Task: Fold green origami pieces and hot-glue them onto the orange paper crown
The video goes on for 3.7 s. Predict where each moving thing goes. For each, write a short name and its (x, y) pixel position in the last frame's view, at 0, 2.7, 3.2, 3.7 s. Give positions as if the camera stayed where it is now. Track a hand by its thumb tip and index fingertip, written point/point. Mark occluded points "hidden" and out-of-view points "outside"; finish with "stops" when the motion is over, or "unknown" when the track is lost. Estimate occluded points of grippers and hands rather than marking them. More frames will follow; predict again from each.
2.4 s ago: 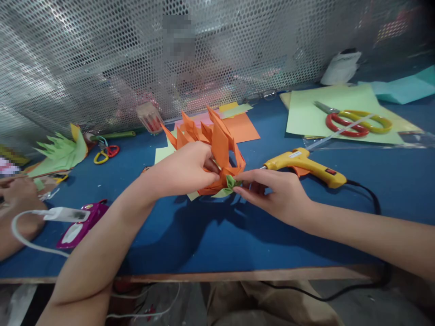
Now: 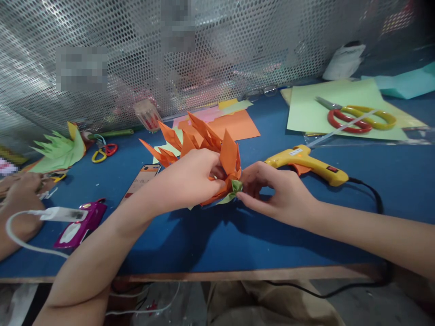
right hand: (241, 195)/(243, 186) (242, 193)/(240, 190) (241, 194)/(239, 191) (238, 197)/(242, 196)

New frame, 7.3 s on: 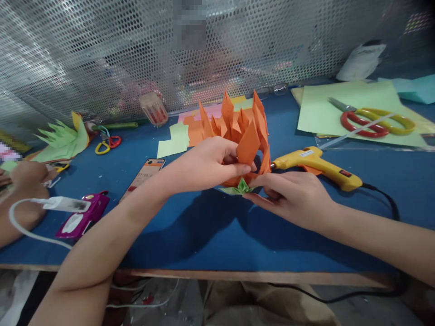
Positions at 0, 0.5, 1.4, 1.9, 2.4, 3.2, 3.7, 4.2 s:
orange paper crown: (238, 139) (231, 137) (242, 130) (223, 103) (230, 107) (237, 111) stops
small green origami piece: (242, 187) (243, 186) (245, 171) (240, 112) (236, 126) (232, 140) stops
yellow hot glue gun: (315, 161) (315, 161) (315, 161) (315, 161) (315, 161) (315, 161) (310, 159) (302, 133)
light green paper square: hidden hidden hidden (219, 164) (219, 164) (219, 164) (222, 169) (222, 187)
left hand: (251, 171)/(253, 177) (258, 179)/(258, 180) (243, 154)/(252, 156) (233, 92)/(247, 85) unknown
right hand: (250, 192)/(252, 190) (250, 188)/(257, 187) (257, 178)/(259, 170) (256, 193)/(253, 194) (256, 202)/(249, 205) (288, 172)/(325, 173) (308, 178)/(338, 172) (295, 159)/(299, 162)

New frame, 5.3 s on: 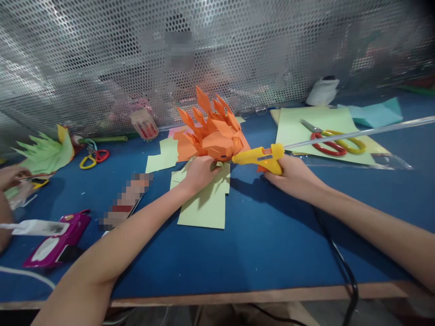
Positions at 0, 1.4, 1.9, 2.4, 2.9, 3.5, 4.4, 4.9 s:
yellow hot glue gun: (265, 158) (259, 168) (257, 170) (258, 171) (258, 170) (258, 171) (269, 164) (271, 163)
left hand: (220, 167)/(217, 169) (221, 171)/(227, 163) (222, 171)/(227, 162) (222, 171)/(227, 162) (222, 171)/(227, 163) (222, 171)/(226, 162) (225, 169)/(222, 165) (224, 169)/(219, 169)
right hand: (267, 172)/(268, 173) (253, 178)/(257, 179) (251, 177)/(253, 178) (248, 178)/(251, 174) (247, 178)/(256, 180) (248, 178)/(256, 179) (257, 173)/(266, 179) (260, 172)/(269, 177)

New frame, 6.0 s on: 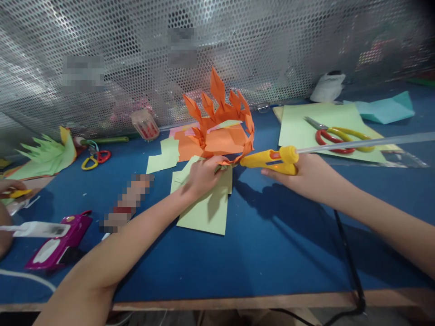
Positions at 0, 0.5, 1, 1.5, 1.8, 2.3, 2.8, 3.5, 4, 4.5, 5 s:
orange paper crown: (221, 120) (219, 123) (217, 134) (221, 135) (224, 135) stops
small green origami piece: (224, 166) (223, 165) (218, 164) (218, 163) (218, 163) (218, 162) (217, 165) stops
yellow hot glue gun: (275, 160) (268, 183) (278, 154) (286, 145) stops
left hand: (223, 167)/(228, 162) (222, 167)/(226, 162) (230, 166)/(218, 166) (233, 167)/(226, 166) (234, 167)/(226, 168) (233, 169)/(227, 157) (219, 133)/(216, 113) (220, 132)/(225, 112) (205, 157)/(218, 142) (203, 162)/(223, 127) (206, 157)/(222, 118)
right hand: (263, 171)/(271, 173) (258, 198)/(261, 195) (260, 168)/(273, 177) (266, 157)/(271, 164) unknown

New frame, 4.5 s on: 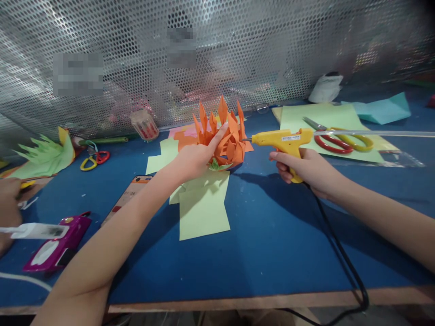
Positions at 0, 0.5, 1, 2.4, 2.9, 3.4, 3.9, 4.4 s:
small green origami piece: (215, 165) (215, 166) (214, 166) (221, 164) (222, 164) (222, 163) (223, 164) (228, 163)
yellow hot glue gun: (286, 142) (285, 142) (284, 153) (292, 164) stops
left hand: (203, 162)/(223, 128) (206, 157)/(221, 118) (201, 154)/(205, 152) (214, 162)/(210, 164) (221, 171)/(218, 152) (227, 169)/(218, 152) (223, 166)/(225, 163) (226, 167)/(223, 167)
right hand: (267, 156)/(275, 161) (268, 157)/(279, 164) (273, 157)/(296, 172) (234, 167)/(237, 169) (231, 169)/(235, 166) (230, 167)/(232, 162) (230, 167)/(230, 166) (231, 166)/(235, 167)

